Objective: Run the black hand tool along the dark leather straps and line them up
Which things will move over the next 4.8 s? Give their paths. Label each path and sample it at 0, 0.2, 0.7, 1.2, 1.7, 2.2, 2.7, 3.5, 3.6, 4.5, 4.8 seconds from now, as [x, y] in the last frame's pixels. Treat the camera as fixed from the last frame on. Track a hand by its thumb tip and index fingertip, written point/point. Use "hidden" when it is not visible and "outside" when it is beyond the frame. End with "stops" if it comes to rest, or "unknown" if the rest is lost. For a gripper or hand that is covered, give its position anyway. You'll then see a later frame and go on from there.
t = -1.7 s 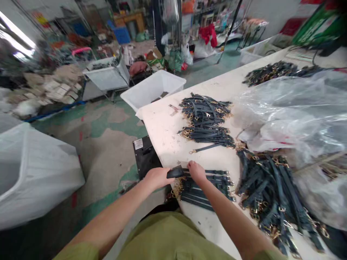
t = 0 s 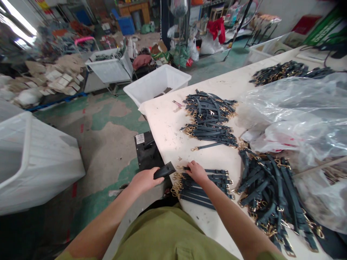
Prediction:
black hand tool: [165, 171] [165, 171] [167, 171] [169, 172] [184, 163] [173, 160] [176, 160] [189, 153] [188, 152] [187, 161] [181, 157]
dark leather strap with gold clasps: [208, 146] [208, 146] [208, 146] [208, 146] [208, 146] [208, 146] [206, 160] [211, 160] [212, 160] [208, 165] [206, 164]
left hand: [162, 179]/[160, 171] [163, 179]/[160, 170] [166, 178]/[163, 170] [169, 179]/[165, 172] [184, 170]/[180, 164] [172, 166]/[169, 159] [175, 166]/[173, 160] [189, 157]/[184, 153] [189, 157]/[185, 152] [189, 167]/[185, 161] [185, 163]/[180, 158]
right hand: [188, 170]/[188, 168] [189, 170]/[188, 168] [189, 170]/[189, 168] [194, 169]/[192, 165] [195, 164]/[193, 162] [204, 157]/[203, 155] [191, 156]/[191, 155] [199, 155]/[198, 154] [199, 155]/[198, 154] [198, 161]/[197, 161] [197, 162]/[197, 160]

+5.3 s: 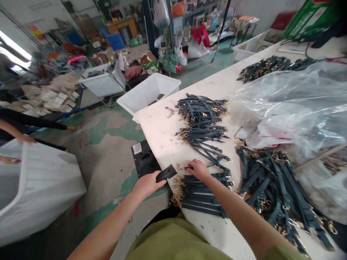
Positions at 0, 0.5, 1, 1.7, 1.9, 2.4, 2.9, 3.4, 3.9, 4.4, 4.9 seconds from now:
black hand tool: [166, 174] [167, 176] [169, 177] [169, 179] [170, 180] [169, 184] [169, 185] [173, 179] [182, 168] [169, 170] [165, 175]
dark leather strap with gold clasps: hidden hidden hidden hidden hidden hidden hidden hidden hidden [208, 161] [203, 165]
left hand: [165, 181]/[163, 174] [166, 183]/[164, 176] [168, 186]/[166, 177] [169, 187]/[166, 179] [169, 189]/[167, 181] [170, 195]/[165, 186] [170, 196]/[165, 187] [171, 187]/[168, 178] [182, 175]/[179, 168] [168, 178]/[166, 169] [163, 183]/[160, 174]
right hand: [189, 168]/[189, 166] [191, 170]/[187, 168] [190, 170]/[189, 169] [190, 171]/[188, 169] [191, 171]/[188, 169] [192, 172]/[188, 172] [191, 173]/[187, 173] [195, 168]/[192, 166] [199, 167]/[199, 168] [194, 157]/[193, 156] [183, 166]/[187, 166]

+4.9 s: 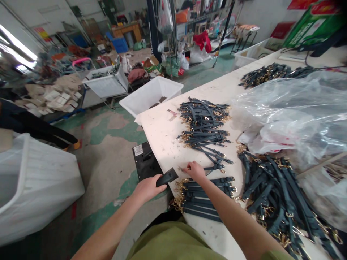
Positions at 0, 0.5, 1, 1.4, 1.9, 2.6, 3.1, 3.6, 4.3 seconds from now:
black hand tool: [167, 178] [167, 180] [167, 182] [177, 172] [177, 169] [177, 176] [169, 173] [163, 180] [184, 172]
dark leather strap with gold clasps: [205, 169] [205, 169] [202, 170] [201, 170] [201, 169] [203, 176] [206, 180] hidden hidden
dark leather strap with gold clasps: hidden hidden hidden hidden hidden hidden [211, 157] [201, 166] [204, 166]
left hand: [165, 186]/[163, 177] [165, 189]/[163, 179] [165, 191]/[163, 181] [177, 181]/[173, 173] [178, 176]/[174, 170] [179, 182]/[175, 176] [168, 180]/[166, 172] [161, 189]/[159, 183] [182, 179]/[178, 173]
right hand: [184, 169]/[189, 169] [190, 171]/[188, 170] [180, 168]/[181, 168] [194, 169]/[193, 168] [193, 169]/[193, 168] [193, 176]/[192, 175] [197, 171]/[195, 170] [191, 172]/[188, 170] [195, 170]/[195, 168]

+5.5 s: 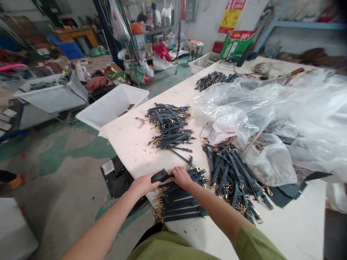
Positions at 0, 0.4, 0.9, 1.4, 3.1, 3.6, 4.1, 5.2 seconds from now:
black hand tool: [160, 176] [138, 191] [108, 217] [116, 210] hidden [129, 196] [145, 183] [148, 191]
bundle of dark leather straps: [182, 199] [182, 208] [180, 206] [179, 205] hidden hidden hidden hidden
dark leather strap with gold clasps: [181, 157] [181, 157] [181, 157] [181, 157] [173, 159] [170, 177] [174, 176] [174, 184]
left hand: [158, 184]/[155, 179] [135, 196]/[133, 189] [100, 231]/[105, 212] [111, 221]/[113, 206] unknown
right hand: [171, 178]/[173, 174] [184, 227]/[178, 194] [182, 221]/[177, 198] [182, 209]/[180, 201] [162, 163]/[161, 160] [159, 183]/[158, 176] [162, 178]/[161, 177] [163, 185]/[163, 184]

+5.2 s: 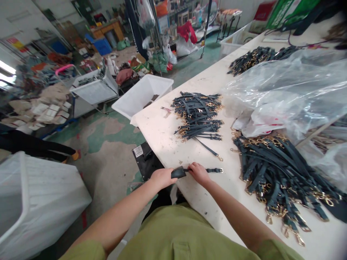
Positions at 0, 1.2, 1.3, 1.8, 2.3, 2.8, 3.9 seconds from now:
black hand tool: [178, 173] [167, 167] [166, 168] [162, 168] [178, 162] [172, 162] [172, 160]
dark leather strap with gold clasps: hidden [206, 134] [206, 134] [197, 139] [199, 156] [201, 161] [200, 164]
left hand: [178, 180]/[174, 173] [165, 174]/[162, 166] [165, 174]/[161, 167] [161, 175]/[158, 167] [178, 170]/[173, 165] [172, 168]/[170, 163] [173, 165]/[169, 160]
right hand: [190, 170]/[190, 169] [196, 150]/[195, 146] [197, 142]/[196, 138] [194, 144]/[193, 144] [191, 160]/[190, 158] [192, 161]/[191, 160] [192, 164]/[191, 162]

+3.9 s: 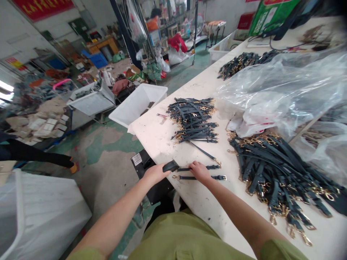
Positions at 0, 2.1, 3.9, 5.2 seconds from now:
black hand tool: [170, 167] [162, 179] [184, 160] [163, 179]
dark leather strap with gold clasps: [200, 168] [197, 175] stops
dark leather strap with gold clasps: [204, 152] [204, 152] [206, 157] [200, 168]
left hand: [171, 171]/[167, 167] [160, 186]/[158, 178] [185, 166]/[181, 162] [162, 186]/[160, 179]

